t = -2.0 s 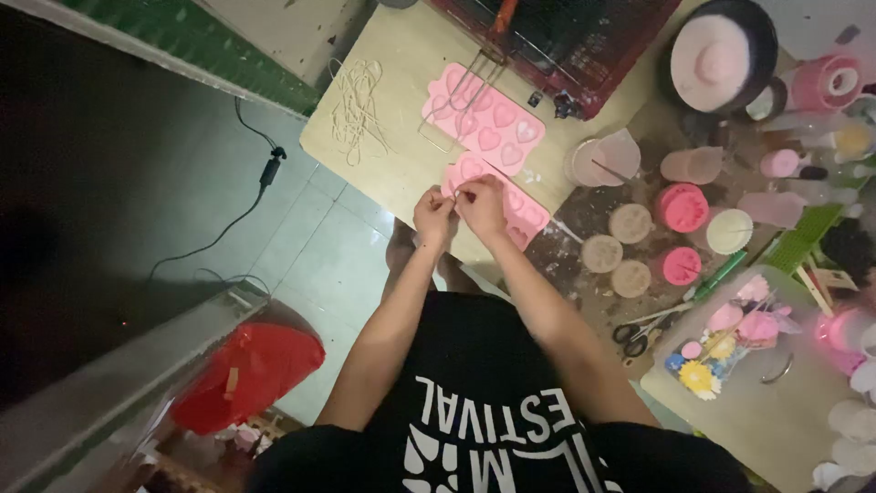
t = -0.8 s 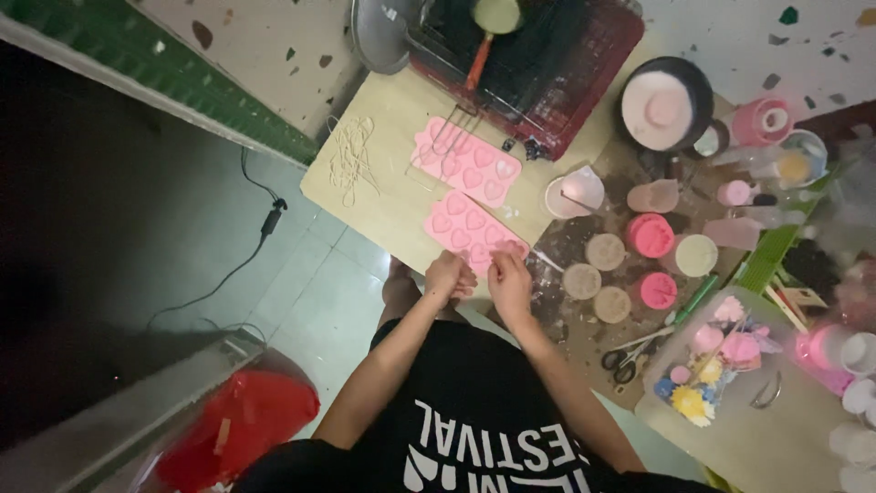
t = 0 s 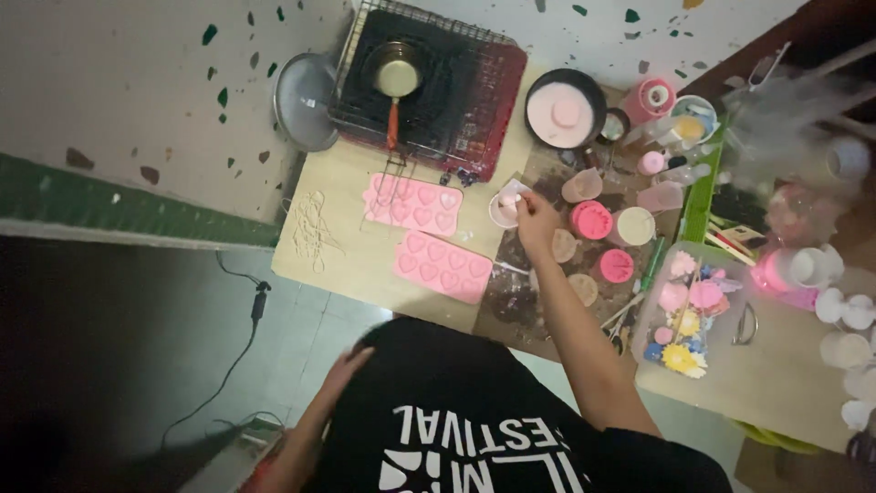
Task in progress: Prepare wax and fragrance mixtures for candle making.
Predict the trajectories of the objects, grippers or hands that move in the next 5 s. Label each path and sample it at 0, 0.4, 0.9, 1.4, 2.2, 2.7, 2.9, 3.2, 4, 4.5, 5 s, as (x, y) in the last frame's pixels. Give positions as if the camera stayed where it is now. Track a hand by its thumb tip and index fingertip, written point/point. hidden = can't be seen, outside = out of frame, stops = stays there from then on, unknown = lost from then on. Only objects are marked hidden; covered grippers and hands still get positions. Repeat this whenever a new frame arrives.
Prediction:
clear fragrance oil bottle with white label: (654, 131) (654, 131) (654, 131) (654, 131) (654, 131) (654, 131) (654, 131) (662, 111) (659, 180) (639, 263) (641, 301)
small clear measuring cup with yellow residue: (582, 186) (582, 186) (582, 186) (582, 186) (544, 182) (528, 178) stops
left hand: (371, 350)/(375, 352) (335, 335)/(351, 331) (490, 253)/(514, 244) (555, 303)/(558, 297) (461, 304)/(467, 307) unknown
right hand: (523, 201)/(524, 194) (536, 211)/(539, 200) (497, 290)/(509, 264) (581, 296)/(561, 273) (555, 182)/(577, 171) (701, 124)/(701, 124) (717, 122)/(727, 108) (692, 104)/(695, 90) (730, 155)/(743, 154) (725, 245)/(742, 249) (746, 311)/(747, 273)

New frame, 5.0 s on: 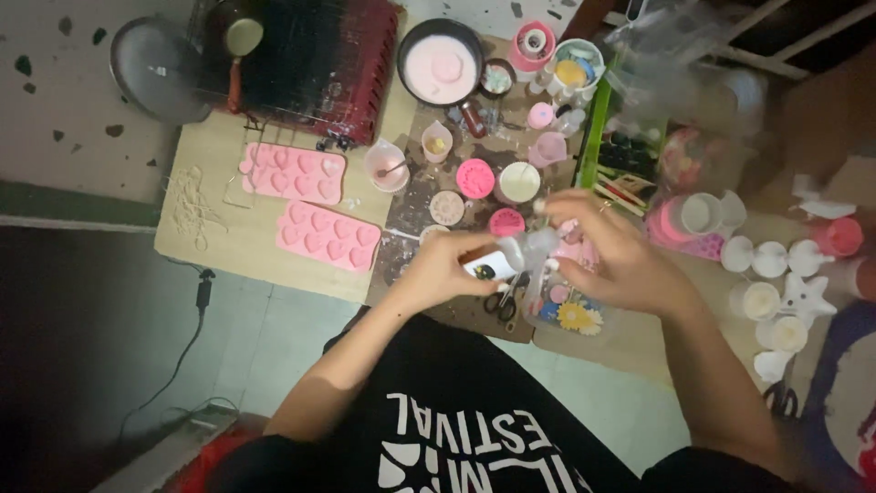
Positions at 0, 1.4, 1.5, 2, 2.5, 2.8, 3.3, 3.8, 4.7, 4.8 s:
clear fragrance oil bottle with white label: (501, 259) (309, 196) (312, 195) (342, 178) stops
thin metal spoon: (393, 168) (390, 171) (387, 172) (414, 168) stops
left hand: (497, 289)/(504, 246) (307, 210)/(286, 183) (308, 207)/(288, 179) (333, 191)/(327, 159) (338, 191)/(333, 164) (338, 192)/(334, 161) (341, 192)/(333, 163) (341, 193)/(334, 164) (334, 188)/(334, 160) (334, 189)/(333, 160)
right hand: (549, 260)/(546, 220) (388, 176)/(394, 163) (382, 171)/(383, 163) (438, 166)/(430, 164) (442, 164)/(432, 165) (440, 163)/(432, 162) (439, 164)/(432, 161) (438, 165)/(431, 162) stops

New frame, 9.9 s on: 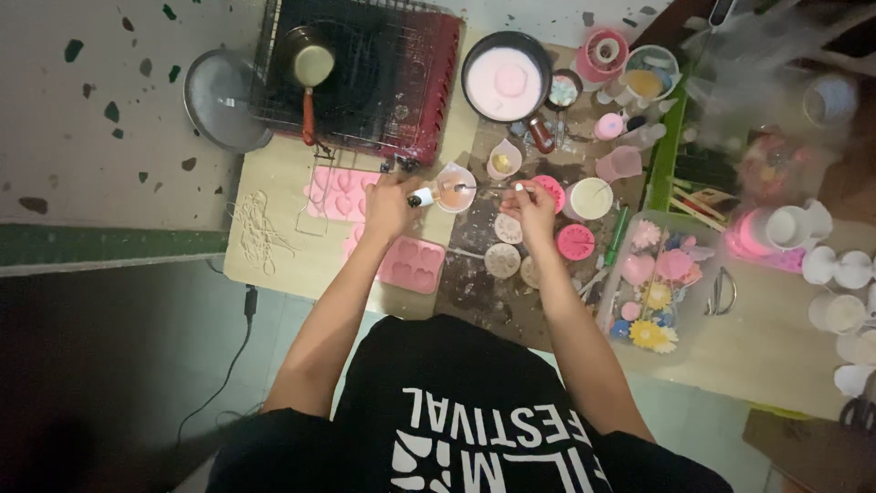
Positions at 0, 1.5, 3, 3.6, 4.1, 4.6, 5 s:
clear fragrance oil bottle with white label: (422, 197) (420, 197) (404, 203) (411, 189) (422, 193) stops
thin metal spoon: (486, 189) (478, 185) (465, 184) (462, 196) (482, 184) stops
left hand: (420, 209)/(421, 185) (421, 209)/(425, 181) (408, 218)/(400, 193) (415, 200)/(408, 172) (422, 209)/(421, 177) stops
right hand: (518, 186)/(514, 184) (509, 182)/(504, 178) (473, 186)/(468, 181) (477, 201)/(473, 191) (520, 183)/(511, 180) stops

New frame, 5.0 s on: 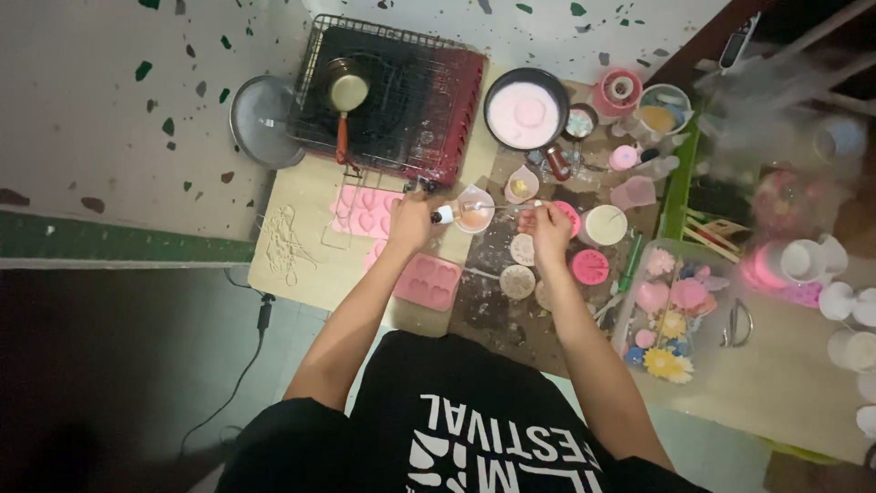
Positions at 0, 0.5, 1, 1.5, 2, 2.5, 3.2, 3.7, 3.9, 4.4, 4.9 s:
right hand: (540, 205)/(532, 204) (538, 203)/(530, 202) (537, 204)/(530, 202) (537, 205)/(528, 202) (536, 207)/(527, 203) (536, 207)/(527, 204) (535, 207)/(528, 203) (533, 206)/(526, 202) (533, 207)/(526, 203) (533, 209)/(526, 205) (524, 215)/(519, 208)

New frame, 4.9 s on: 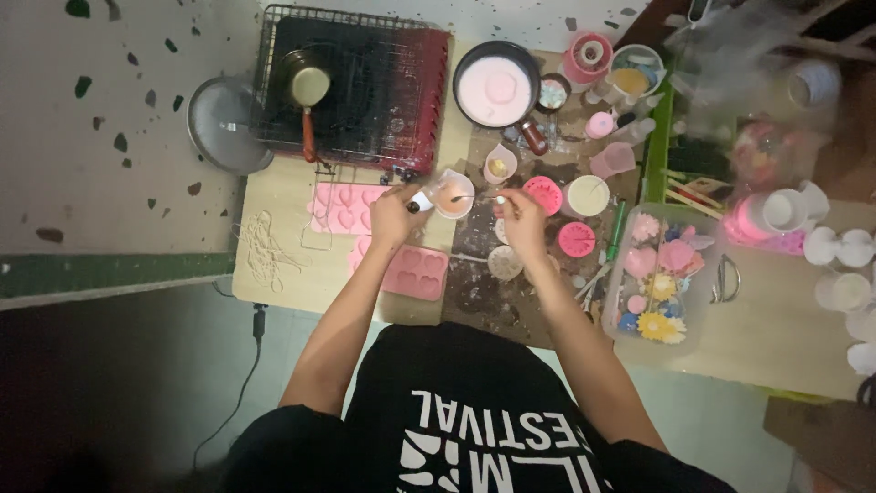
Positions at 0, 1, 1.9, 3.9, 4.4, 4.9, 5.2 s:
clear fragrance oil bottle with white label: (422, 200) (495, 258) (507, 271) (583, 95) stops
thin metal spoon: (475, 197) (450, 197) stops
small steel saucepan with wooden handle: (308, 84) (308, 84) (308, 84) (308, 84) (299, 85) (305, 84) (340, 111)
left hand: (430, 212)/(419, 187) (484, 278)/(519, 250) (494, 297)/(506, 251) unknown
right hand: (500, 200)/(494, 194) (575, 260)/(587, 244) (549, 283)/(545, 250) (352, 168)/(353, 167) (308, 137)/(310, 146) (325, 144)/(327, 156) (365, 171)/(358, 189)

